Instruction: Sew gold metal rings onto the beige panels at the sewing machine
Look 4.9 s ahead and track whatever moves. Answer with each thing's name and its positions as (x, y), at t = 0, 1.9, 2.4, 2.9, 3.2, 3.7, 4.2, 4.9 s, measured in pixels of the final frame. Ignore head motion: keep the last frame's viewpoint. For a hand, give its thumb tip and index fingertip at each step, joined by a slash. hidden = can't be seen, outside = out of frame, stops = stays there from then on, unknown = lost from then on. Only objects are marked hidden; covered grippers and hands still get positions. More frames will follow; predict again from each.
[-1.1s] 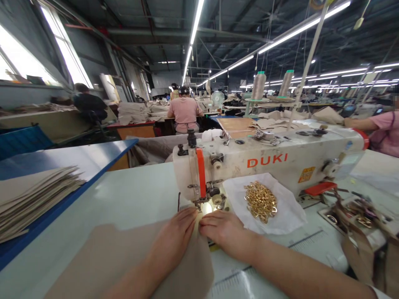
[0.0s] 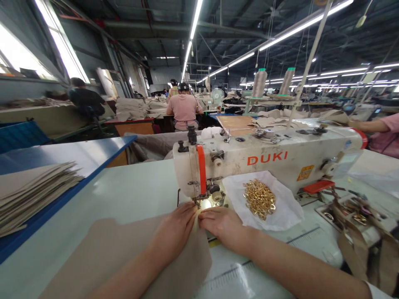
beige fabric panel: (132, 256) (115, 198) stops
beige fabric panel: hidden outside outside outside (113, 296) outside outside (106, 273)
left hand: (195, 213)/(200, 209) (3, 192)/outside (29, 268)/(73, 238) outside unknown

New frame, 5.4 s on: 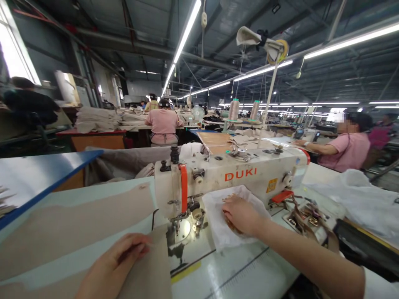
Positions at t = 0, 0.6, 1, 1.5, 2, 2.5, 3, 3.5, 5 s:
small beige fabric strip: (148, 242) (154, 247) (154, 257) (153, 261) (156, 266) (150, 264) (149, 273) (150, 275) (156, 264)
gold metal ring: hidden (221, 210) (172, 256) (158, 257) (160, 263) (155, 261) (153, 269) (154, 274) (159, 262)
left hand: (147, 245)/(150, 246) (145, 251)/(147, 246) (147, 263)/(149, 270) (151, 265)/(150, 274) (154, 271)/(154, 280) (153, 256)/(152, 265) (157, 270)/(153, 270) (146, 284)/(145, 282) (154, 267)/(159, 272)
right hand: (228, 209)/(226, 215) (222, 212)/(217, 215) (173, 260)/(174, 258) (158, 255)/(157, 258) (164, 268)/(160, 276) (149, 266)/(160, 258) (149, 268)/(159, 265) (156, 281)/(159, 277) (161, 264)/(158, 271)

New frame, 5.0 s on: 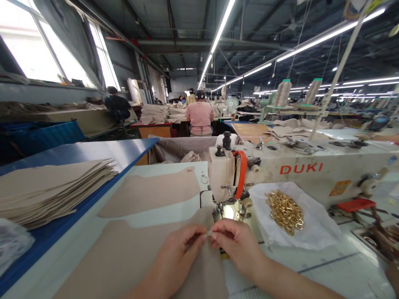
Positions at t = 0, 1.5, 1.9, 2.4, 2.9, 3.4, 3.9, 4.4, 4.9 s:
beige fabric panel: (142, 257) (144, 282) (147, 276) (148, 270) (150, 257) (152, 252) (154, 251) stops
small beige fabric strip: (208, 234) (212, 224) (212, 221) (213, 233) stops
gold metal ring: (210, 233) hidden (214, 223) hidden hidden hidden hidden hidden hidden
left hand: (206, 236)/(210, 242) (209, 230)/(212, 238) (209, 230)/(213, 237) (208, 230)/(212, 237) (208, 229)/(212, 238) (209, 229)/(214, 236) (211, 229)/(215, 234) (213, 229)/(216, 234) (214, 229)/(216, 234)

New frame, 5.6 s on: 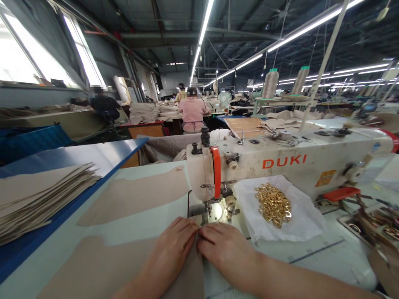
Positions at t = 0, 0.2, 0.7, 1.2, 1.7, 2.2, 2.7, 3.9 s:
beige fabric panel: (126, 267) (125, 270) (129, 267) (145, 250) (148, 250) (146, 256) (147, 255) (147, 252)
small beige fabric strip: (197, 232) (197, 231) (203, 225) (208, 212) stops
left hand: (198, 232)/(202, 235) (196, 231)/(202, 235) (202, 228)/(207, 231) (207, 215)/(213, 217) (207, 213)/(213, 216) (207, 217)/(214, 215) (206, 222)/(212, 217) (206, 218)/(212, 216)
right hand: (200, 254)/(201, 251) (201, 252)/(201, 250) (207, 245)/(207, 243) (212, 230)/(213, 230) (213, 228)/(213, 226) (213, 227)/(212, 226) (214, 229)/(213, 227) (214, 231)/(213, 228)

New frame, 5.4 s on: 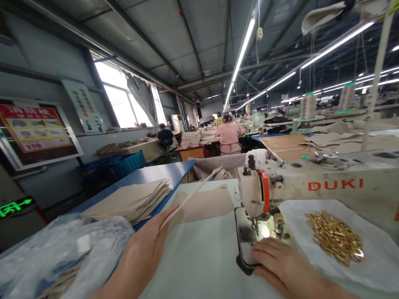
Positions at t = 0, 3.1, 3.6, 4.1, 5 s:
beige fabric panel: (184, 202) (200, 192) stops
beige fabric panel: hidden (199, 253) (199, 252) (211, 250) (210, 232)
right hand: (258, 265)/(251, 262) (255, 268)/(250, 268) (255, 268)/(251, 266) (256, 269)/(247, 264) (260, 249)/(257, 249)

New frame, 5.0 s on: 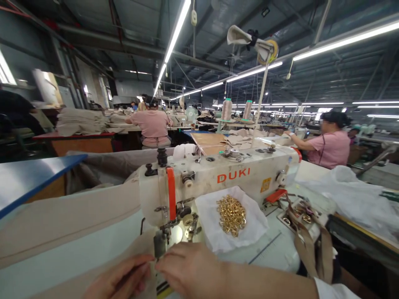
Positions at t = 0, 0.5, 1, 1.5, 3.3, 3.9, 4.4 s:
small beige fabric strip: (153, 261) (152, 260) (152, 260) (149, 265) (155, 268) (149, 276) (138, 279)
gold metal ring: hidden hidden hidden (214, 203) hidden (155, 273) (146, 276)
right hand: (161, 279)/(158, 279) (215, 203)/(216, 201) unknown

